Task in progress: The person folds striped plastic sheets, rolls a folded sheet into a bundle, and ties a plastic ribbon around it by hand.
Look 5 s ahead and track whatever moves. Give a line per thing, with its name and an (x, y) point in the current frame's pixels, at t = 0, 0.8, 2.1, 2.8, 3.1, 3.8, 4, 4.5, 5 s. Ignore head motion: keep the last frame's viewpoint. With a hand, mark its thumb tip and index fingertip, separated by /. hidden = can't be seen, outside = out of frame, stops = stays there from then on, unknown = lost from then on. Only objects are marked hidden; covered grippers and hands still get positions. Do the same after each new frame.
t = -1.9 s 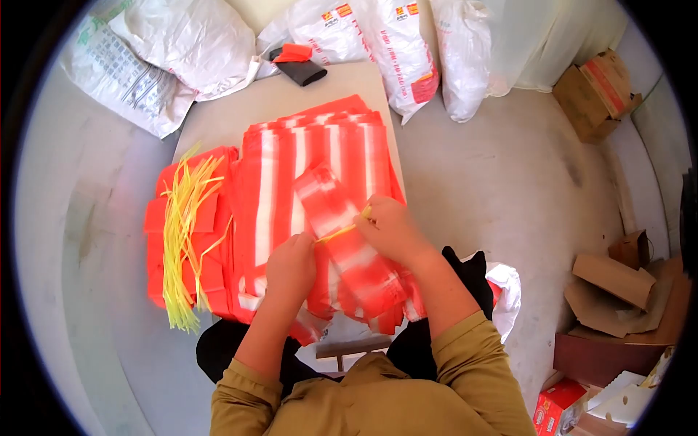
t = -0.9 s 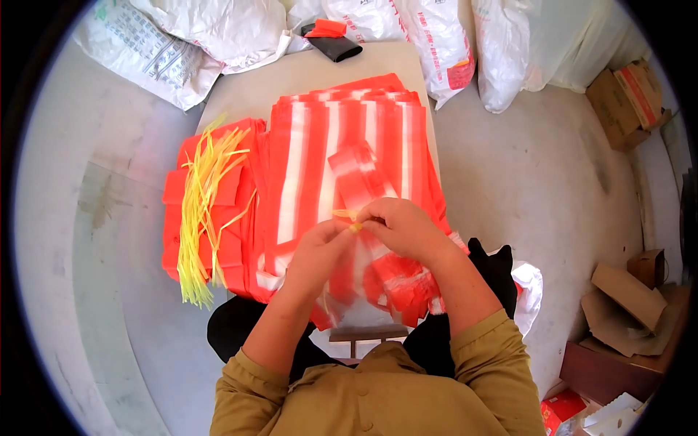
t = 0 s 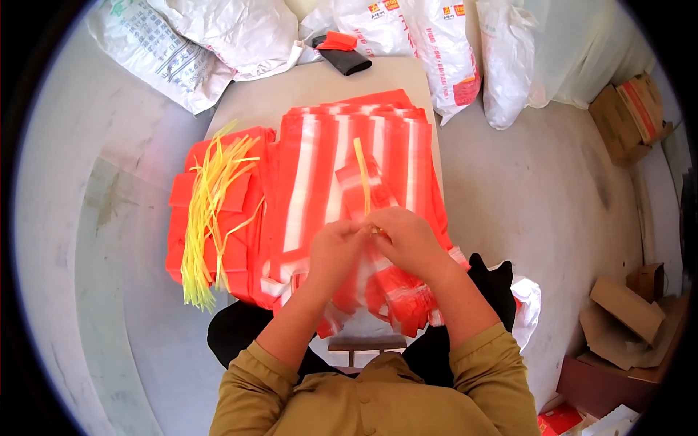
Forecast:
folded red-and-white striped plastic bundle: (382, 240) (382, 240) (384, 244) (371, 262) (372, 264) (376, 258) (378, 245) (388, 247) (430, 254)
yellow plastic ribbon: (369, 221) (368, 229) (370, 240) (367, 251) (365, 251) (368, 247) (370, 237) (379, 237) (424, 222)
left hand: (365, 229)/(364, 230) (362, 229)/(365, 232) (372, 264)/(367, 240) (368, 272)/(365, 255) (363, 265)/(364, 252) (367, 258)/(372, 244) (385, 284)/(384, 263) (393, 298)/(390, 278) (412, 352)/(417, 328)
right hand: (375, 236)/(371, 224) (377, 236)/(369, 226) (399, 239)/(392, 211) (392, 236)/(395, 208) (390, 249)/(392, 249) (387, 243)/(389, 222) (392, 232)/(397, 198) (395, 235)/(406, 197) (435, 251)/(435, 200)

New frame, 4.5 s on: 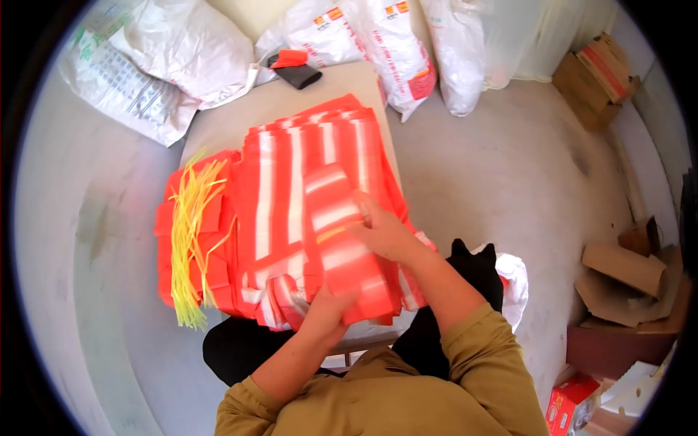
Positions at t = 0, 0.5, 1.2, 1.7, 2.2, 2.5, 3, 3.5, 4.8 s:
folded red-and-white striped plastic bundle: (346, 240) (393, 246) (496, 344) (483, 311) (486, 308) (487, 308) (487, 304) (493, 300) (509, 324)
yellow plastic ribbon: (336, 232) (367, 209) (499, 330) (483, 308) (483, 310) (483, 312) (483, 307) hidden hidden
left hand: (357, 287)/(355, 270) (384, 338)/(388, 315) (333, 353)/(333, 345) (331, 352)/(329, 342) (329, 352)/(327, 344) (329, 354)/(326, 345) (329, 354)/(326, 346) (334, 351)/(329, 342) (341, 348)/(340, 338)
right hand: (350, 228)/(358, 192) (383, 234)/(377, 188) (497, 342)/(510, 322) (471, 334)/(483, 327) (465, 332)/(480, 322) (465, 335)/(476, 324) (461, 319)/(477, 301) (469, 315)/(482, 303) (454, 265)/(460, 252)

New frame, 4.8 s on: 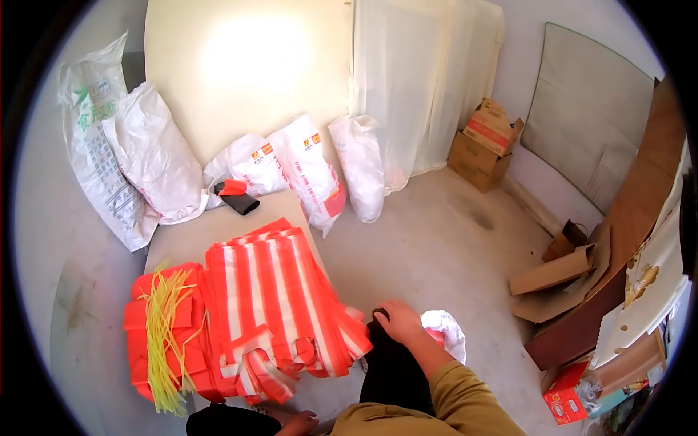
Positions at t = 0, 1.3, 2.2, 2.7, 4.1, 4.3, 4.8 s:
red-and-white striped plastic sheets: (277, 293) (277, 293) (275, 300) stops
left hand: (315, 422)/(311, 417) (332, 421)/(332, 411) (232, 339)/(228, 326) (238, 348)/(235, 341) (223, 357)/(221, 348) (232, 349)/(230, 336) (237, 347)/(234, 345)

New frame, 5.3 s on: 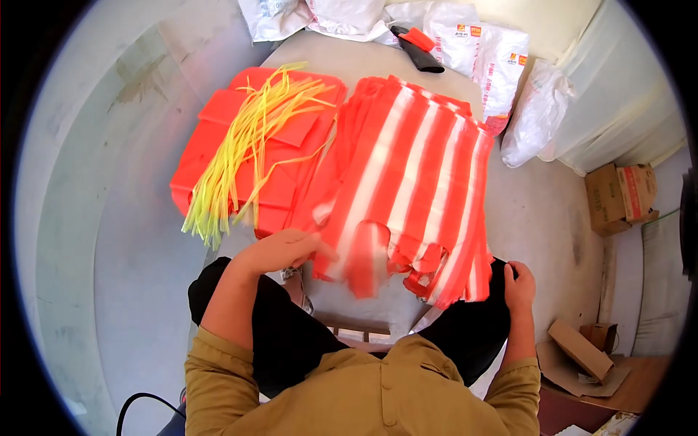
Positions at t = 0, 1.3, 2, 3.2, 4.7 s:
left hand: (318, 241)/(329, 259) (389, 232)/(409, 217) (406, 227)/(402, 223) (345, 173)/(345, 166) (397, 196)/(394, 176)
right hand: (508, 266)/(510, 264) (512, 271)/(514, 269) (508, 267)/(510, 264) (430, 216)/(426, 209) (407, 257)/(410, 242)

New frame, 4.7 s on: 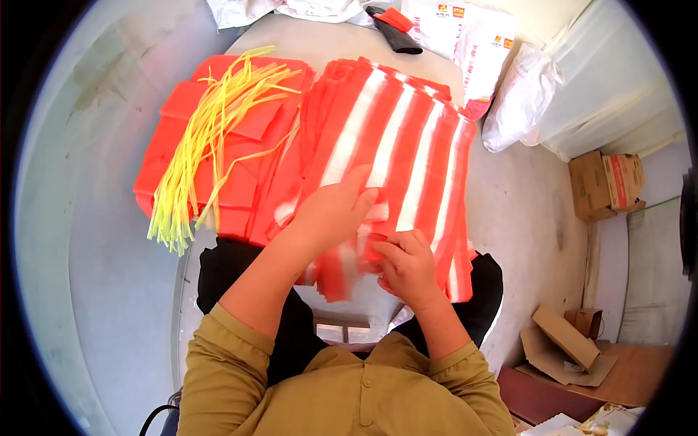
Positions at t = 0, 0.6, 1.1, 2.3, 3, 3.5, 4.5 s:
left hand: (364, 195)/(361, 171) (352, 218)/(370, 202) (373, 227)/(382, 215) (357, 240)/(378, 231) (363, 239)/(378, 231) (367, 241)/(381, 235) (380, 218)/(370, 214)
right hand: (378, 260)/(380, 245) (392, 246)/(387, 234) (430, 221)/(434, 204) (449, 259)/(437, 241) (417, 220)/(410, 214) (397, 214)/(394, 203) (411, 222)/(409, 210)

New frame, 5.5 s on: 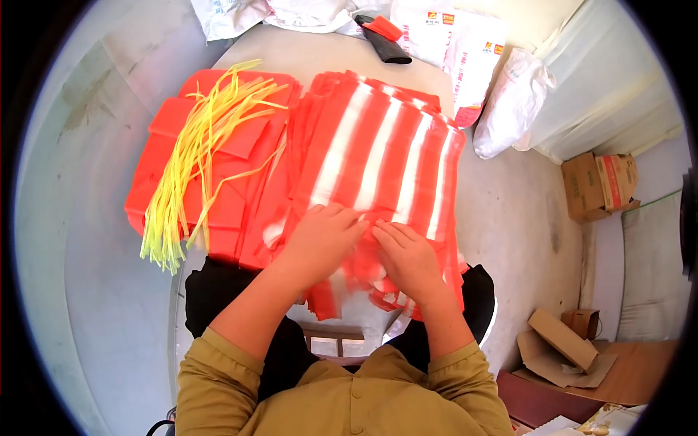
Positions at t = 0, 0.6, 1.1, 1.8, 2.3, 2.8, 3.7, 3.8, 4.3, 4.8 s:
red-and-white striped plastic sheets: (380, 174) (380, 174) (371, 203) (371, 198) (372, 203) (374, 202) (374, 210) (375, 219) stops
left hand: (347, 240)/(364, 221) (331, 224)/(342, 211) (315, 261)/(310, 251) (301, 225)/(293, 227) (297, 221)/(289, 214) (300, 254)/(305, 225) (292, 239)/(301, 226) (298, 237)/(299, 227) (308, 201)/(302, 196) (307, 199)/(294, 176)
right hand: (386, 248)/(378, 230) (392, 240)/(380, 222) (394, 267)/(397, 263) (391, 221)/(395, 212) (426, 269)/(421, 251) (429, 261)/(422, 239) (446, 262)/(439, 246) (450, 261)/(445, 248) (440, 225)/(441, 221) (436, 218)/(439, 209)

